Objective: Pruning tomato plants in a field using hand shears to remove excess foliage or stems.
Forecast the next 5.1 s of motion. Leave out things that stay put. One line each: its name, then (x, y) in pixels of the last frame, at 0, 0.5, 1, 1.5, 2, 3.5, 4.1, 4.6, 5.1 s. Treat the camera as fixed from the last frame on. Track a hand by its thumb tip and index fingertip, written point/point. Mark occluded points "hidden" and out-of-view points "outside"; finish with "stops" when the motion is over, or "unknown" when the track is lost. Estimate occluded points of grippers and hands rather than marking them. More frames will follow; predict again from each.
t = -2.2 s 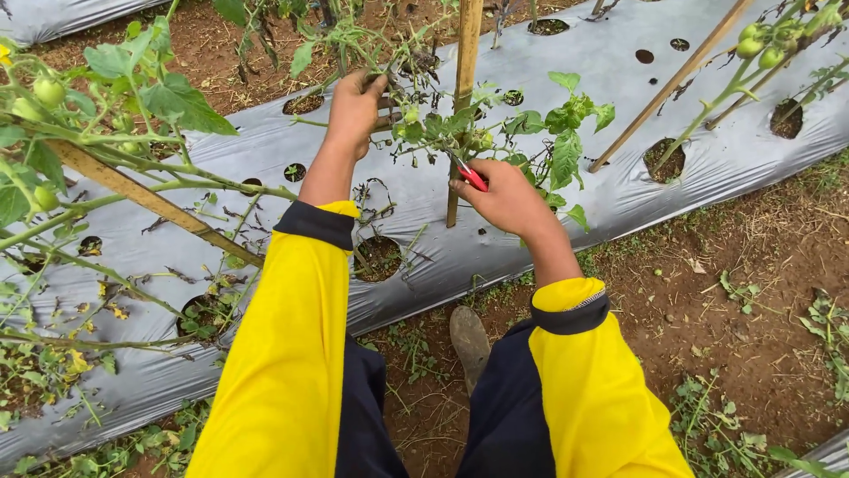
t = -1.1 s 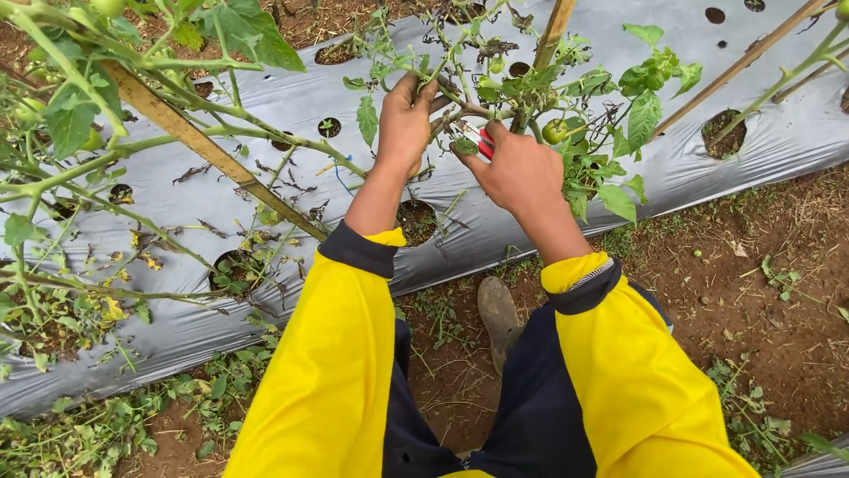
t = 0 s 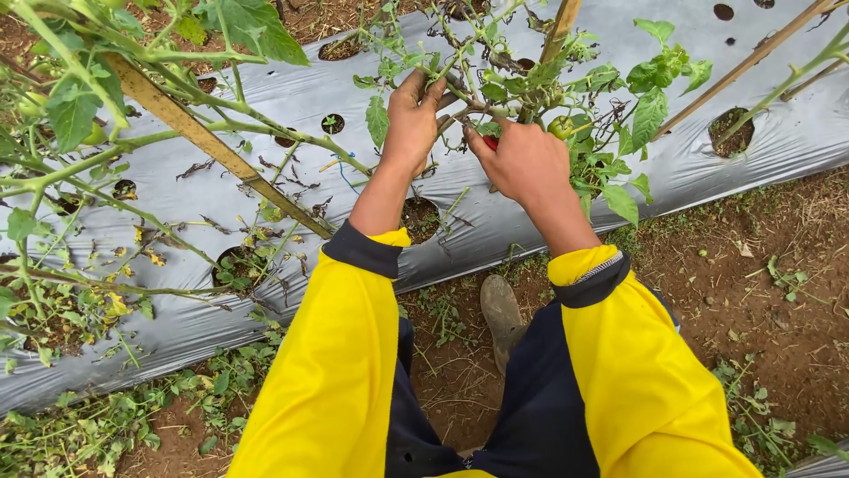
red-handled pruning shears: (488, 141) (513, 144) (486, 141) (529, 118) (499, 130) (496, 116) (495, 147) (486, 116) (486, 145)
leafy tomato branch: (405, 66) (404, 60) (410, 67) (410, 96) (422, 92) (430, 90) (431, 91) (414, 92) (410, 101)
left hand: (443, 78)/(424, 65) (444, 75)/(426, 60) (446, 80)/(431, 69) (441, 93)/(457, 88) (450, 98)/(436, 70) (463, 86)/(437, 65) (463, 93)/(440, 66) (444, 79)/(449, 102) (440, 98)/(464, 113)
right hand: (467, 130)/(495, 130) (489, 145)/(540, 178) (463, 142)/(495, 167) (522, 129)/(532, 140) (479, 136)/(503, 147) (490, 129)/(501, 135) (494, 93)/(494, 134) (483, 113)/(498, 144) (474, 145)/(497, 164)

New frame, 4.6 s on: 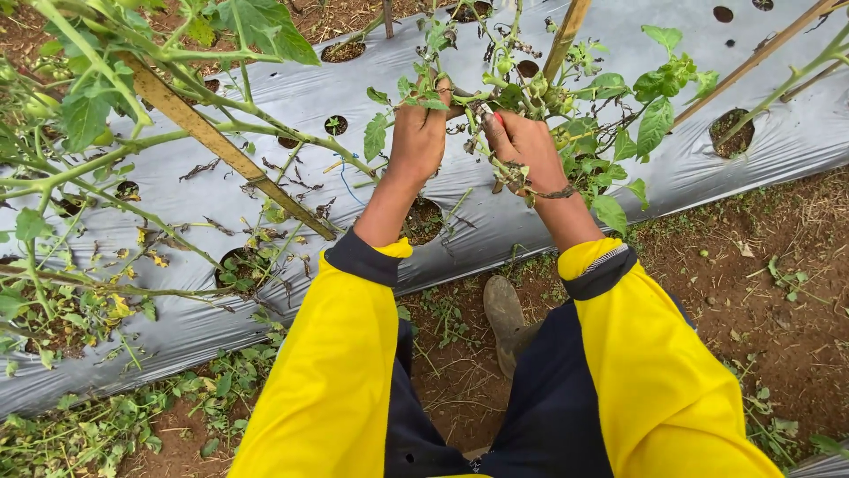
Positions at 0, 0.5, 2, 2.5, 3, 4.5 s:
red-handled pruning shears: (488, 119) (489, 148) (524, 136) (526, 133) (529, 136) (523, 123)
leafy tomato branch: (418, 96) (414, 104) (460, 102) (467, 110) (439, 97) (419, 146)
left hand: (447, 83)/(452, 105) (443, 102)/(468, 116) (458, 106)/(473, 95) (471, 114)/(481, 86) (451, 100)/(456, 74) (453, 117)/(461, 98)
right hand: (486, 116)/(500, 147) (477, 148)/(499, 167) (499, 118)/(534, 149) (506, 114)/(515, 142) (533, 103)/(538, 151) (519, 139)/(537, 132)

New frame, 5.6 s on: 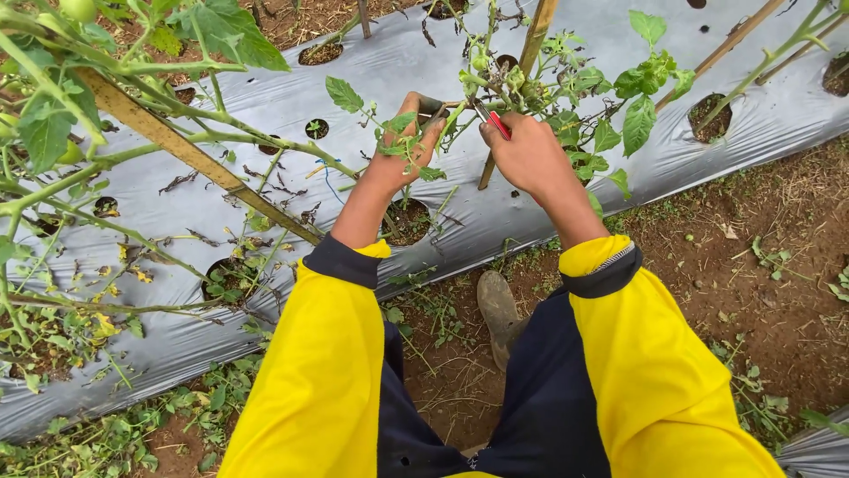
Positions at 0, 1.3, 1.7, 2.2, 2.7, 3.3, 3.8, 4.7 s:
red-handled pruning shears: (495, 123) (640, 101) (589, 86) (599, 122) (602, 84) (606, 76) (607, 106) (594, 129)
left hand: (440, 116)/(441, 108) (520, 113)/(504, 109) (535, 123)/(538, 89) (511, 189)/(509, 181) (507, 137)/(489, 119) (543, 117)/(516, 82) (530, 131)/(492, 99) (535, 129)/(538, 125)
right hand: (487, 130)/(495, 135) (612, 101)/(631, 131) (557, 87)/(568, 99) (579, 130)/(595, 152) (566, 83)/(594, 80) (578, 79)/(579, 91) (582, 118)/(587, 127) (565, 142)/(581, 153)

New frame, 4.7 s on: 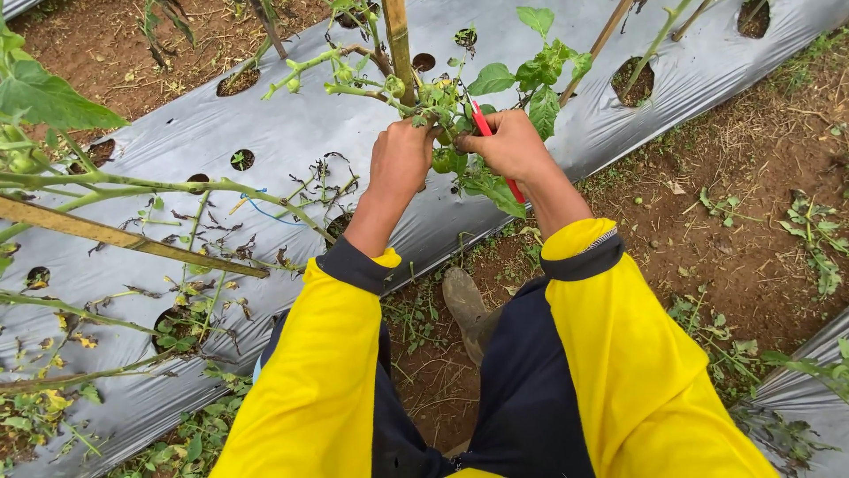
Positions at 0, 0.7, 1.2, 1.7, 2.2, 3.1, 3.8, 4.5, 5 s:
red-handled pruning shears: (482, 123) (462, 140) (480, 126) (478, 127) (472, 147) (435, 149) (443, 200) (436, 149) (435, 233)
short green stem piece: hidden hidden hidden hidden (412, 142) (408, 143) (413, 139) (408, 142) (369, 146)
left hand: (431, 132)/(434, 127) (422, 120)/(422, 124) (420, 129)/(422, 121) (402, 151)/(410, 144) (413, 153)/(404, 141) (401, 155)/(411, 164) (407, 152)/(415, 160) (402, 152)/(410, 159) (364, 161)/(370, 160)
right hand: (458, 140)/(474, 150) (448, 168)/(466, 174) (468, 135)/(478, 138) (470, 141)/(474, 137) (468, 160)/(475, 150) (432, 168)/(448, 161) (443, 209)/(456, 203) (432, 165)/(447, 161) (444, 244)/(457, 240)

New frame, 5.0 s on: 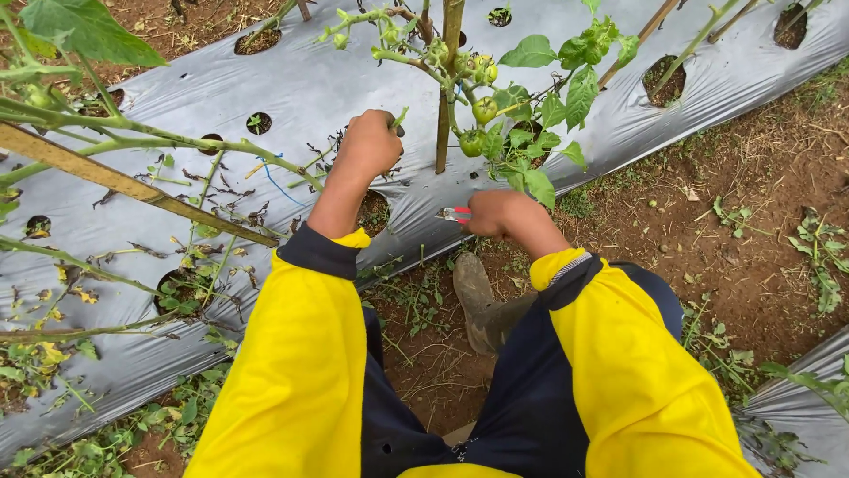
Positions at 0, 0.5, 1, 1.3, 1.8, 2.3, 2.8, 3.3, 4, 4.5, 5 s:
red-handled pruning shears: (458, 215) (559, 160) (532, 153) hidden hidden hidden (493, 146) (491, 141) (490, 146) (510, 105) (509, 97)
left hand: (393, 133)/(397, 134) (481, 152)/(500, 134) (479, 162)/(486, 161) (469, 161)/(475, 168) (463, 162)/(472, 175) (464, 161)/(472, 176) (469, 159)/(475, 169) (472, 159)/(479, 162) (468, 157)/(472, 166) (477, 171)/(498, 157) (464, 117)/(432, 101)
right hand: (466, 227)/(478, 224) (554, 168)/(574, 183) (540, 151)/(541, 167) (543, 140)/(555, 155) (527, 148)/(537, 154) (506, 145)/(510, 167) (488, 143)/(494, 160) (490, 146)/(491, 164) (491, 143)/(489, 163) (490, 103)/(491, 108) (488, 104)/(487, 102)

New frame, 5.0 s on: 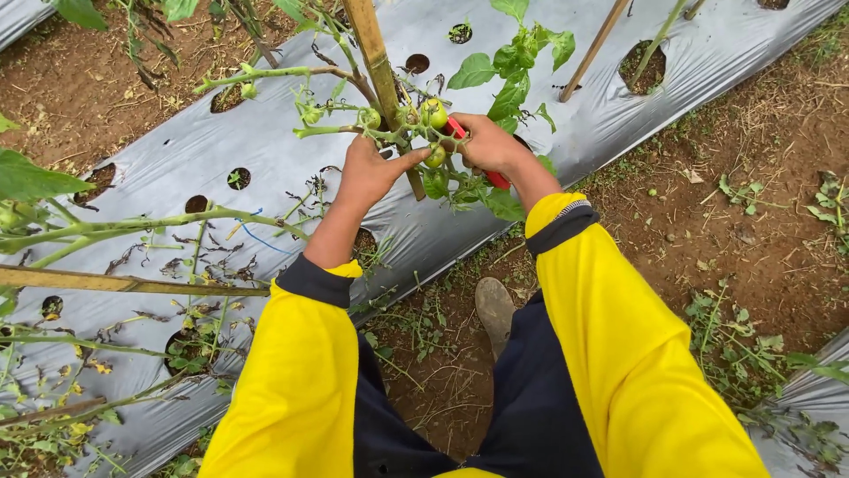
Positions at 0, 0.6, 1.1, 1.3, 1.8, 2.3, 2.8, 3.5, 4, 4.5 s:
red-handled pruning shears: (458, 130) (471, 125) hidden hidden hidden (478, 122) (491, 119) (493, 123) (481, 129) (486, 126)
left hand: (416, 156)/(385, 143) (404, 134)/(396, 115) (402, 129)/(398, 122) (410, 127)/(404, 121) (403, 128)/(402, 118) (411, 125)/(400, 112) (353, 135)/(329, 105) (296, 117)/(298, 109) (330, 105)/(325, 93) (286, 92)/(284, 100)
right hand: (438, 140)/(438, 138) (461, 137)/(465, 139) (455, 141)/(457, 151) (456, 141)/(457, 150) (460, 129)/(471, 144) (471, 147)/(481, 127) (480, 139)/(488, 131) (486, 145)/(492, 135) (472, 145)/(486, 147) (478, 150)/(485, 144)

